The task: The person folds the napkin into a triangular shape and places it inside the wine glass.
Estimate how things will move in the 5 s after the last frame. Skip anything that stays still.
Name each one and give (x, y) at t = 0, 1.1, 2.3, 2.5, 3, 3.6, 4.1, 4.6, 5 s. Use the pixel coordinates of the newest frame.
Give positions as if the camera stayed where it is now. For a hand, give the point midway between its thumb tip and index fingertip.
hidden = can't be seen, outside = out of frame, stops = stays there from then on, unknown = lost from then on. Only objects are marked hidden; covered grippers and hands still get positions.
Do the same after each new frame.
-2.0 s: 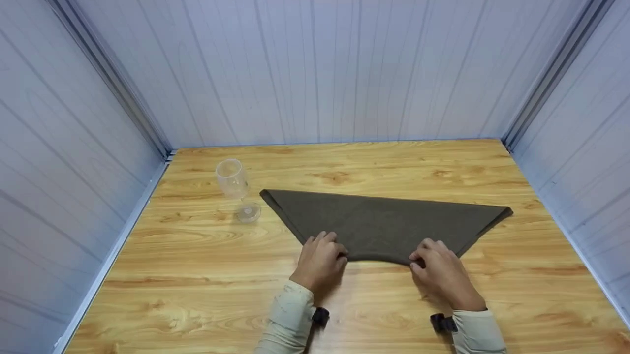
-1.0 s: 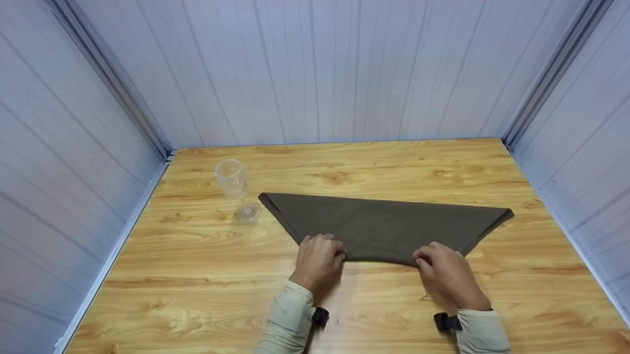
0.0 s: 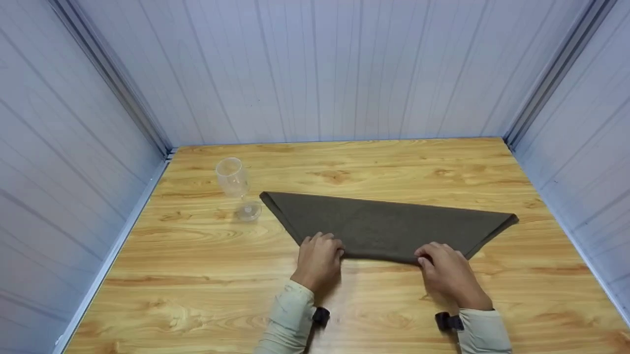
right hand: (415, 256) (415, 259) (416, 257) (417, 257) (419, 254) (417, 256) (420, 254) (427, 251) (422, 253)

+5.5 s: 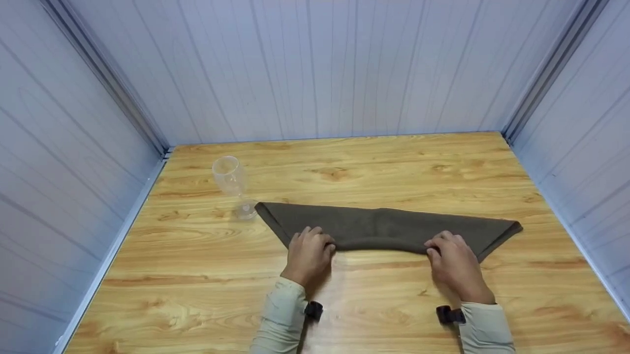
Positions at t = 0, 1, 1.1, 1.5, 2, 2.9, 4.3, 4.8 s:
left hand: (332, 243) (330, 243) (329, 242) (328, 240) (327, 239) (325, 238) (324, 238) (319, 236)
right hand: (424, 247) (426, 248) (426, 247) (430, 244) (432, 243) (432, 244) (434, 244) (439, 242)

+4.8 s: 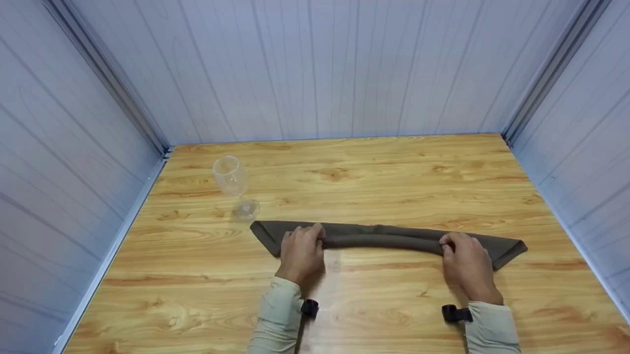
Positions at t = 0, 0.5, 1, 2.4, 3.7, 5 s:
left hand: (319, 236) (323, 240) (318, 235) (317, 236) (316, 238) (337, 233)
right hand: (439, 243) (433, 247) (437, 242) (439, 243) (432, 244) (403, 238)

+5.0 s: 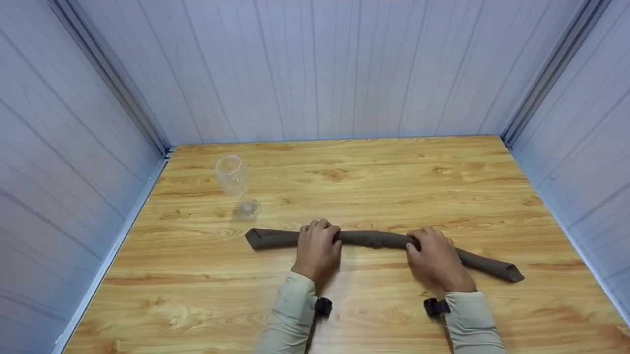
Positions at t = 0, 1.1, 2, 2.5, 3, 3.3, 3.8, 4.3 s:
dark olive cloth napkin: (378, 239) (373, 240) (372, 239) (372, 227) (371, 221) stops
left hand: (338, 233) (356, 235) (355, 232) (354, 223) (354, 218) stops
right hand: (404, 238) (377, 238) (376, 237) (379, 228) (379, 220) (379, 218) (378, 216) (383, 210)

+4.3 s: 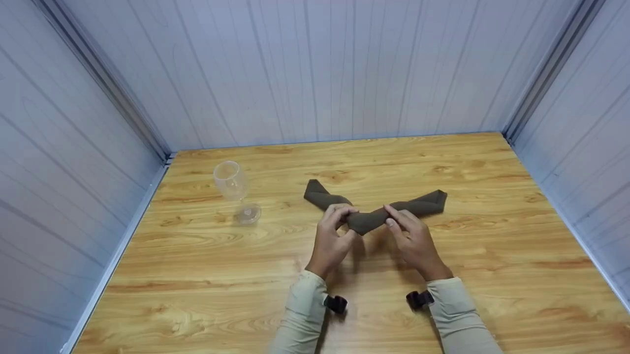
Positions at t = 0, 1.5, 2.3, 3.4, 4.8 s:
dark olive cloth napkin: (369, 219) (372, 215) (375, 213) (392, 214) (392, 218)

